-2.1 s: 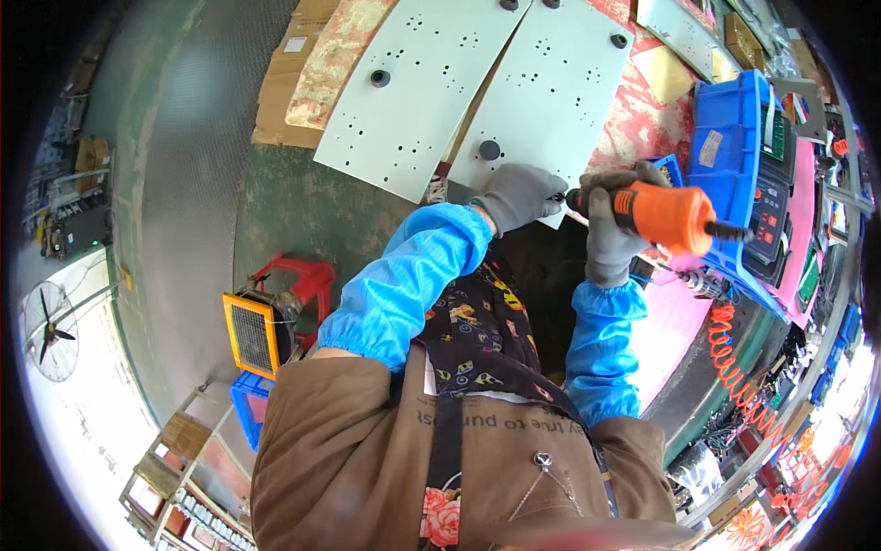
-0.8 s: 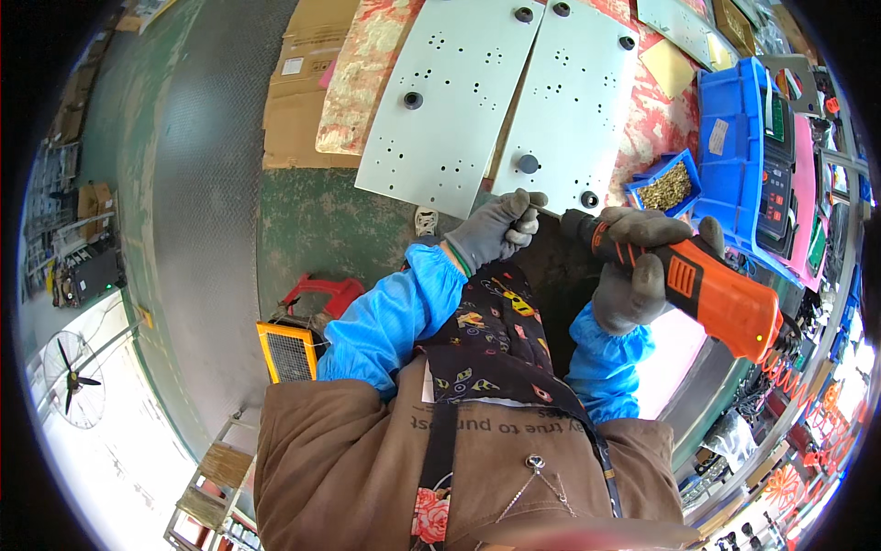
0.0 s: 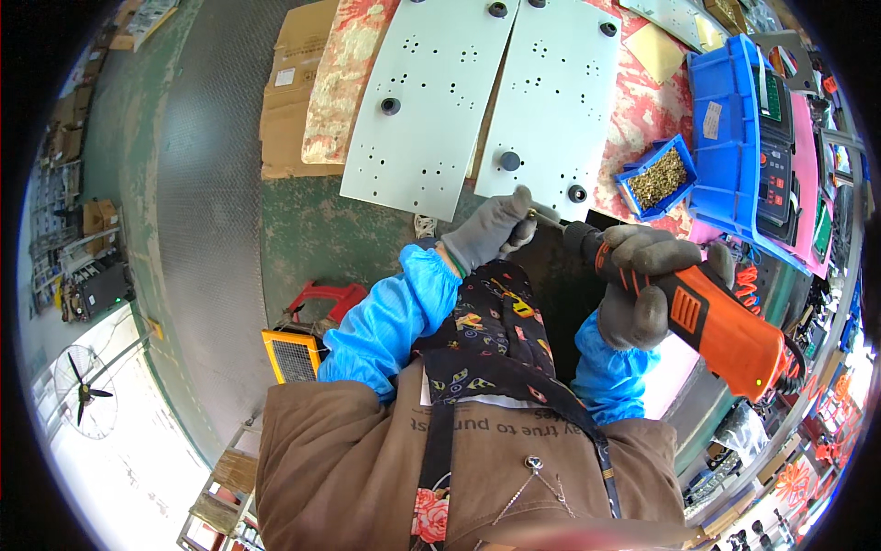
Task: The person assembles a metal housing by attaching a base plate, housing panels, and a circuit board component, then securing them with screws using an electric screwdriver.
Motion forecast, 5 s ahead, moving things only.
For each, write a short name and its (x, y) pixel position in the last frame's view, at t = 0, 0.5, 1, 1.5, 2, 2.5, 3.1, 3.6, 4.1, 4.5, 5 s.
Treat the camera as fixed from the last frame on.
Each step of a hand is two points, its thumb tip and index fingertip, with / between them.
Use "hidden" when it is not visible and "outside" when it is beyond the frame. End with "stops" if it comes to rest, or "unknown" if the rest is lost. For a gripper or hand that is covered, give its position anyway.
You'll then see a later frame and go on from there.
orange electric screwdriver: (688, 306) (699, 289) (653, 226) (598, 181) (571, 176) (575, 161) (583, 216) (511, 199) (483, 217) (501, 224) (598, 259)
left hand: (526, 196)/(548, 226) (507, 146)/(498, 137) (503, 185)/(498, 164) (505, 185)/(503, 164) (509, 187)/(505, 166) (512, 182)/(506, 164) (447, 167)/(467, 161) (418, 159)/(440, 152) (409, 148)/(435, 160) (389, 103)/(441, 102) (409, 125)/(406, 100)
right hand: (657, 317)/(728, 243) (675, 283)/(729, 232) (609, 198)/(682, 171) (544, 165)/(604, 123) (522, 166)/(559, 114) (519, 155)/(560, 114) (528, 192)/(616, 128) (461, 186)/(556, 114) (434, 201)/(553, 125) (470, 255)/(587, 131) (557, 234)/(675, 192)

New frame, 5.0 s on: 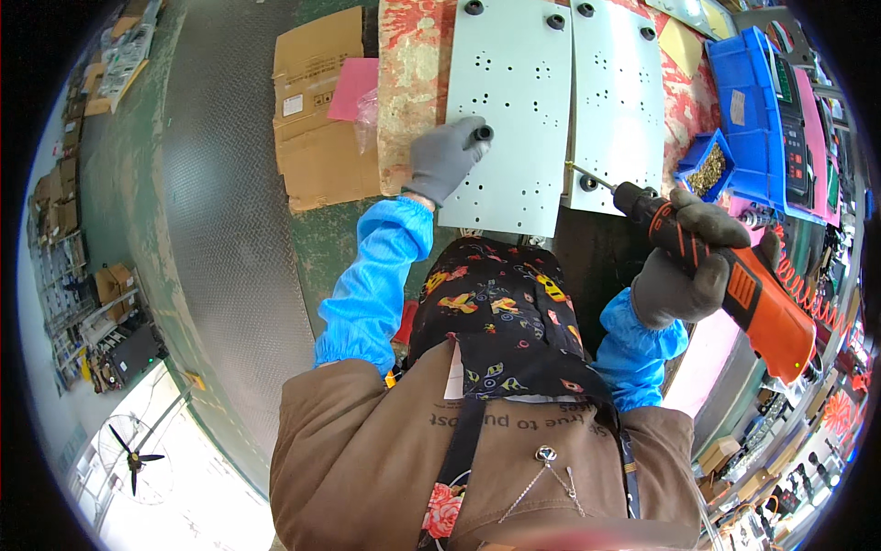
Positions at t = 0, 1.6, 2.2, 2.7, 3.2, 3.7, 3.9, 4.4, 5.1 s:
orange electric screwdriver: (736, 280) (599, 260) (575, 231) (740, 422) (713, 441) (722, 424) (718, 415) (672, 445) (686, 289)
black rubber foot: (483, 134) hidden hidden (556, 222) (557, 207) (542, 208) stops
left hand: (490, 145)/(481, 118) (538, 215)/(543, 201) (532, 218)/(520, 206) (530, 219)/(528, 192) (526, 189)/(530, 171) (458, 361)/(460, 350) (458, 384)/(465, 377) (476, 395)/(485, 393) (440, 192)/(435, 188)
right hand: (725, 271)/(768, 225) (555, 235)/(588, 201) (546, 229)/(581, 183) (741, 415)/(753, 392) (713, 430)/(717, 417) (723, 414)/(730, 397) (713, 405)/(719, 384) (643, 440)/(691, 412) (671, 293)/(684, 260)

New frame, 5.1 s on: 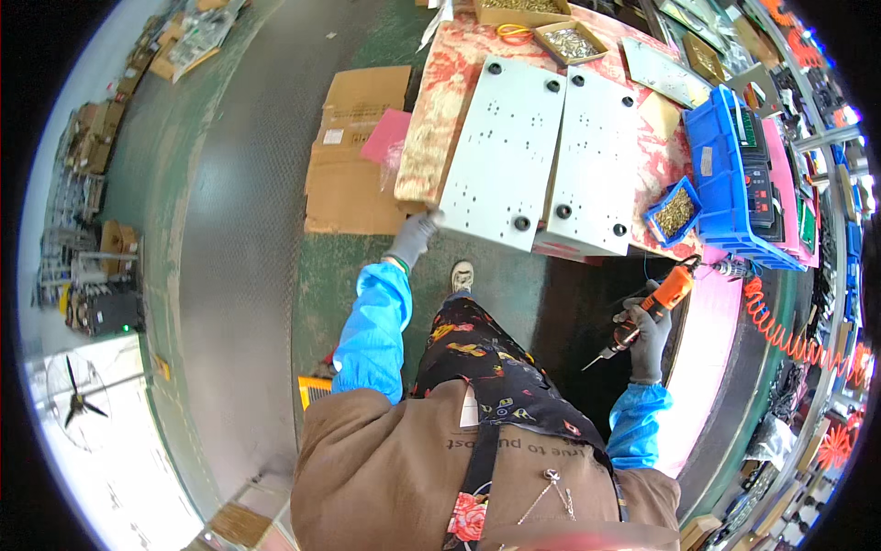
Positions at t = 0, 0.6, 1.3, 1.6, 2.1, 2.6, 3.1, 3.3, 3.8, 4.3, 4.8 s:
orange electric screwdriver: (652, 309) (641, 279) (601, 230) (557, 213) (636, 256) (631, 254) (672, 254) (693, 207) (594, 130) (586, 136) (587, 135)
grey perforated metal housing: (502, 147) (475, 120) (449, 99) (439, 97) (468, 112) (500, 132) (512, 134) (509, 141) (513, 134) stops
grey perforated metal housing: (596, 156) (596, 156) (591, 133) (576, 126) (604, 149) (594, 153) stops
left hand: (441, 211)/(438, 214) (384, 120)/(393, 144) (371, 121)/(368, 142) (359, 125)/(357, 144) (410, 167)/(411, 174) (458, 201)/(449, 214) (481, 202)/(472, 186) (488, 234)/(492, 220) (448, 226)/(463, 228) (389, 215)/(402, 222) (426, 250)/(441, 252)
right hand: (636, 310)/(649, 284) (634, 268)/(644, 260) (591, 261)/(595, 230) (553, 244)/(554, 207) (625, 263)/(623, 242) (619, 261)/(620, 249) (657, 253)/(660, 252) (674, 195)/(682, 174) (581, 141)/(593, 121) (584, 171)/(583, 141) (494, 355)/(508, 338)

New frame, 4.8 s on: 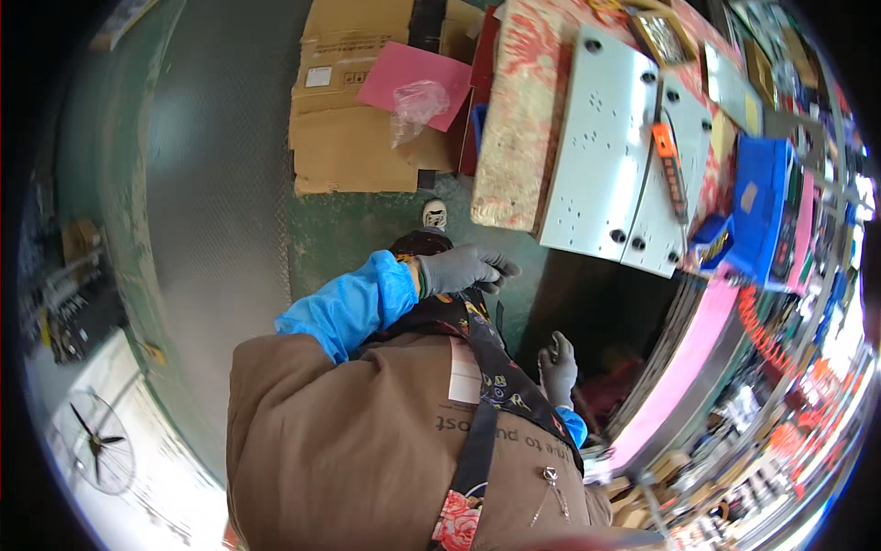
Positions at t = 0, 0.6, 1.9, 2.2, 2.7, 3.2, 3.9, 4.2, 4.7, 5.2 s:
orange electric screwdriver: (670, 168) (670, 168) (670, 168) (670, 168) (670, 168) (670, 168) (670, 168) (670, 168) (670, 168) (708, 185)
left hand: (501, 275)/(514, 274) (460, 334)/(452, 344) (278, 273)/(287, 285) (326, 256)/(331, 272) (367, 234)/(376, 253) (371, 203)/(382, 222) (329, 261)/(338, 263) (333, 240)/(342, 251) (517, 303)/(520, 308) (574, 291)/(572, 294)
right hand: (544, 352)/(556, 335) (449, 399)/(455, 391) (403, 353)/(409, 344) (403, 256)/(416, 239) (458, 146)/(465, 142) (492, 118)/(496, 117) (359, 204)/(365, 195) (539, 234)/(554, 242) (645, 224)/(666, 223) (693, 210)/(707, 197)

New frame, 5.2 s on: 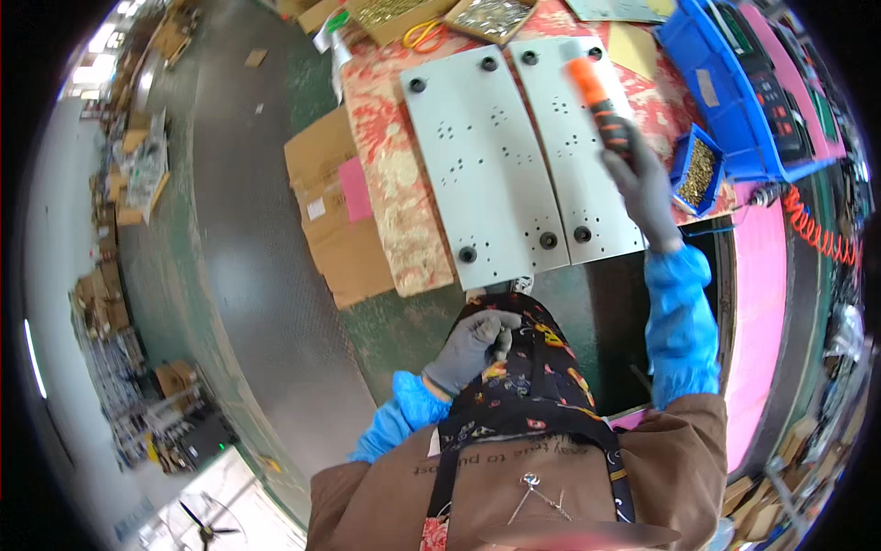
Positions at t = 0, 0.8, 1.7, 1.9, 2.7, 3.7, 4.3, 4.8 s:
orange electric screwdriver: (603, 113) (514, 543) (512, 413) (483, 367) (450, 306) (449, 290) (790, 341) (780, 284)
black rubber foot: (468, 253) (468, 253) (444, 255) (458, 267) (458, 265) hidden (475, 276) (480, 280)
left hand: (495, 323)/(513, 325) (491, 317)/(525, 334) (464, 258)/(453, 237) (477, 271)/(467, 247) (488, 272)/(481, 249) (484, 259)/(476, 249) (472, 253)/(468, 231) (458, 219)/(462, 204)
right hand: (608, 155)/(621, 126) (560, 525)/(679, 449) (537, 371)/(610, 314) (503, 329)/(563, 275) (477, 279)/(499, 242) (452, 279)/(455, 238) (761, 274)/(769, 253) (777, 272)/(783, 275)

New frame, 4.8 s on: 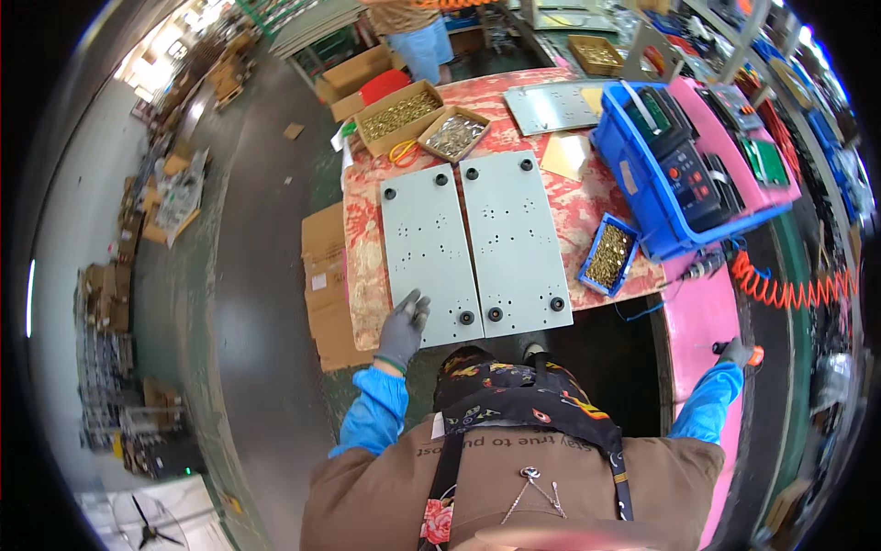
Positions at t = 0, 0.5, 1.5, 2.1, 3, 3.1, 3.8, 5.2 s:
orange electric screwdriver: (738, 353) (725, 327) stops
grey perforated metal housing: (428, 252) (428, 252) (432, 259) (394, 255) (393, 185) (390, 185) (399, 180) (399, 180)
grey perforated metal housing: (515, 241) (515, 241) (509, 240) (503, 249) (497, 238) (494, 238) (512, 243) (479, 202)
black rubber foot: (380, 283) (349, 233) stops
left hand: (411, 299)/(418, 289) (417, 155)/(409, 143) (421, 345)/(406, 347) (375, 323)/(362, 307) (360, 243)/(350, 206) (357, 242)/(347, 204) (488, 247)/(491, 255) (505, 272)/(507, 240)
right hand: (739, 343)/(747, 345) (660, 359)/(671, 347) (548, 270)/(569, 270) (551, 281)/(559, 269) (498, 290)/(517, 259) (505, 286)/(525, 258) (572, 302)/(590, 306) (584, 219)/(585, 217)

